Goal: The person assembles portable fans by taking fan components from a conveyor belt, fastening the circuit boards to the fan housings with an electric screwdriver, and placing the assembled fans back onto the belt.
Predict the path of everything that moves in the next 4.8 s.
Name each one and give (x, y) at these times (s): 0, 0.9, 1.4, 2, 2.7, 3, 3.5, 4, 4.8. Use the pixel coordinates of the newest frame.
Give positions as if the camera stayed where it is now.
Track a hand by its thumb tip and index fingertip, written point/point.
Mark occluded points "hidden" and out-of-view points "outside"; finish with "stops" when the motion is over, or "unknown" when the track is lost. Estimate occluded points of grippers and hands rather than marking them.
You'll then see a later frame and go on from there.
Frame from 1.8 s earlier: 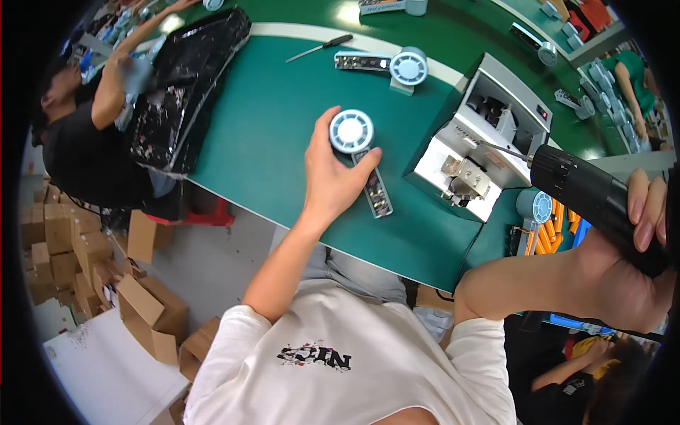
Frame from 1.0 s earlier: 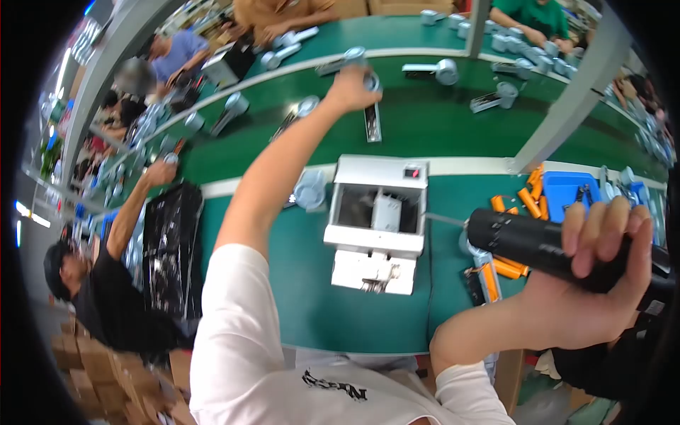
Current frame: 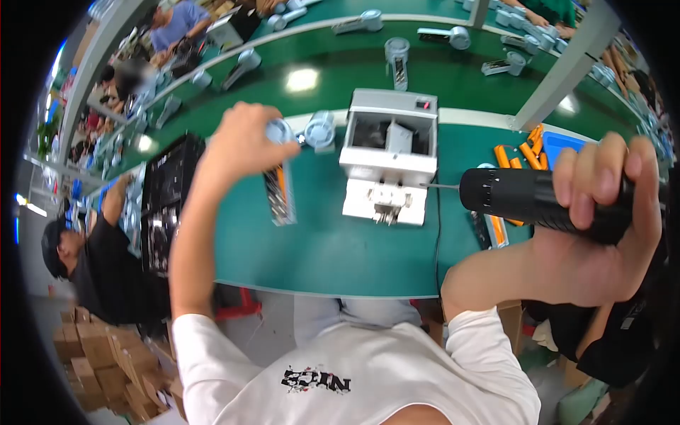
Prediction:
black electric screwdriver: (542, 199) (354, 196) (355, 229) (408, 208) (423, 190) (412, 197) (277, 233) (285, 215) (286, 213)
light blue portable fan: (279, 165) (316, 242) (311, 242) (321, 238) (323, 237) (323, 236) (312, 242) (304, 243) (300, 243)
left hand: (287, 143)/(274, 124) (351, 284)/(332, 256) (349, 283)/(337, 258) (341, 269)/(336, 255) (347, 264)/(342, 247) (354, 272)/(336, 246) (351, 283)/(331, 252) (345, 283)/(330, 255) (340, 284)/(328, 256)
right hand: (643, 170)/(629, 161) (310, 178)/(333, 175) (351, 183)/(359, 178) (437, 159)/(402, 129) (451, 133)/(422, 123) (438, 127)/(413, 129) (244, 220)/(264, 210) (255, 203)/(268, 196) (262, 212)/(271, 205)

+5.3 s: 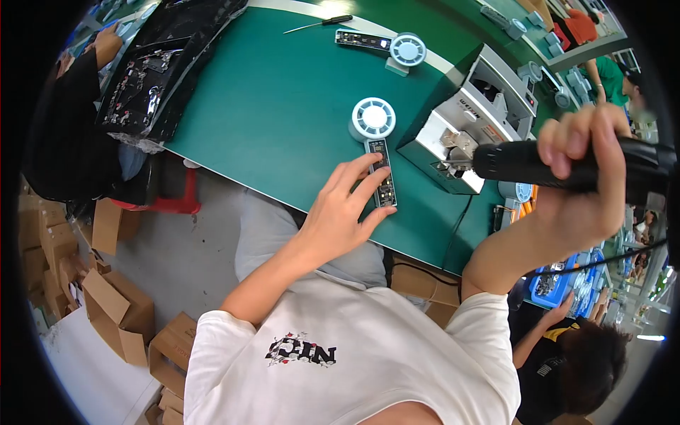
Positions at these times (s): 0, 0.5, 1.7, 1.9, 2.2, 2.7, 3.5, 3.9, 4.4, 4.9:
black electric screwdriver: (568, 167) (546, 139) (478, 192) (561, 184) (551, 160) (548, 188) (502, 178) (495, 178) (505, 189) (544, 139)
left hand: (388, 210)/(387, 173) (397, 201)/(395, 166) (390, 201)/(390, 167) (391, 200)/(393, 166) (393, 198)/(397, 163) (391, 199)/(395, 163) (388, 196)/(391, 160) (387, 196)/(390, 160) (389, 196)/(388, 162) (400, 214)/(397, 179)
right hand: (594, 121)/(583, 112) (526, 98)/(533, 88) (436, 199)/(462, 181) (621, 163)/(612, 144) (569, 119)/(574, 122) (578, 164)/(580, 158) (503, 140)/(522, 139) (471, 144)/(500, 146) (521, 170)/(518, 160) (549, 94)/(548, 98)

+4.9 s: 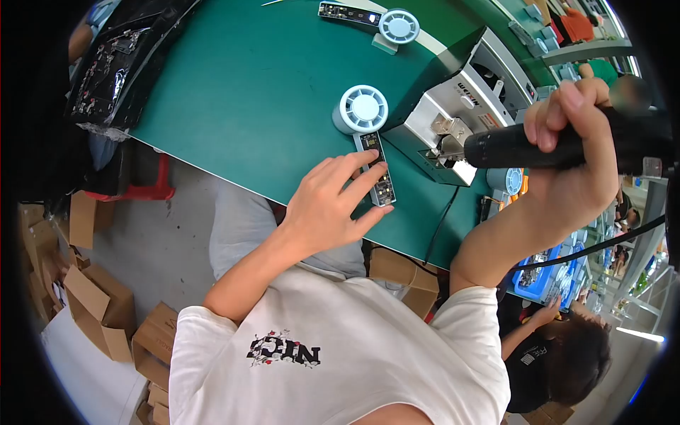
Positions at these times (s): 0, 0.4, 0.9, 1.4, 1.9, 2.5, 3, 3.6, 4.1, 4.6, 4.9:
black electric screwdriver: (563, 143) (501, 146) (479, 124) (476, 119) (505, 131) (600, 180) (625, 187) (619, 179) (646, 235) (612, 202) (599, 161)
light blue portable fan: (368, 136) (367, 136) (367, 136) (366, 137) (369, 137) (400, 46) outside outside stops
light blue portable fan: hidden hidden hidden hidden hidden outside outside outside outside (349, 131) (351, 131)
left hand: (383, 207)/(382, 168) (379, 203)/(383, 169) (378, 202)/(382, 166) (378, 203)/(383, 167) (379, 209)/(381, 167) (354, 102)/(372, 67) outside outside outside (359, 153)/(328, 146) (355, 202)/(356, 157)
right hand: (576, 95)/(572, 99) (529, 100)/(527, 96) (466, 60)/(472, 58) (411, 64)/(447, 65) (514, 85)/(512, 58) unknown

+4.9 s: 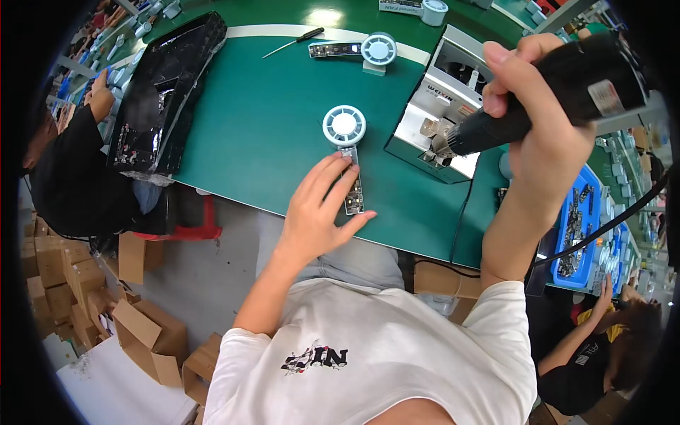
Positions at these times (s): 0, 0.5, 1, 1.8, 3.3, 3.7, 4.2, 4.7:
black electric screwdriver: (542, 101) (453, 93) (354, 68) (349, 67) (424, 87) (570, 123) (538, 123) (440, 152)
light blue portable fan: (348, 151) (343, 151) (340, 150) (341, 149) (348, 153) (359, 145) (351, 133) (343, 135)
left hand: (367, 211)/(357, 172) (368, 211)/(355, 171) (367, 208)/(354, 170) (367, 206)/(355, 171) (357, 216)/(357, 173) (389, 202)/(377, 165) (375, 190)/(370, 153) (371, 192)/(366, 154)
right hand: (497, 51)/(516, 58) (439, 31)/(443, 30) (313, 45)/(336, 39) (306, 54)/(327, 48) (322, 125)/(352, 105) (558, 69)/(571, 83) (540, 68)/(548, 73) (406, 120)/(428, 105)

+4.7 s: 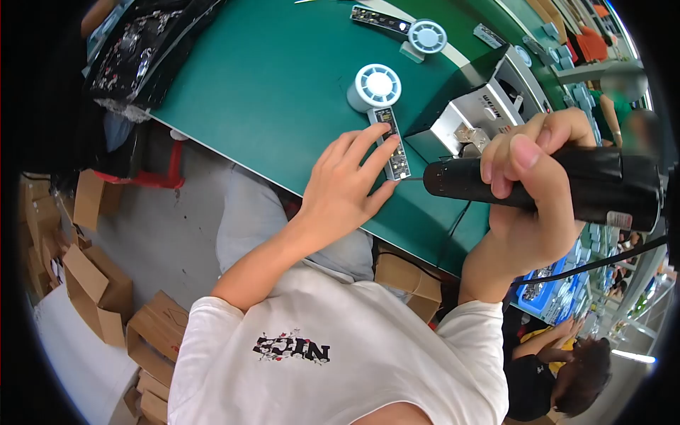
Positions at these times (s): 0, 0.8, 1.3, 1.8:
black electric screwdriver: (542, 186) (526, 197) (584, 178) (587, 179)
right hand: (524, 142)/(541, 135) (450, 198)/(490, 185) (602, 143)/(601, 147) (601, 138)/(604, 149)

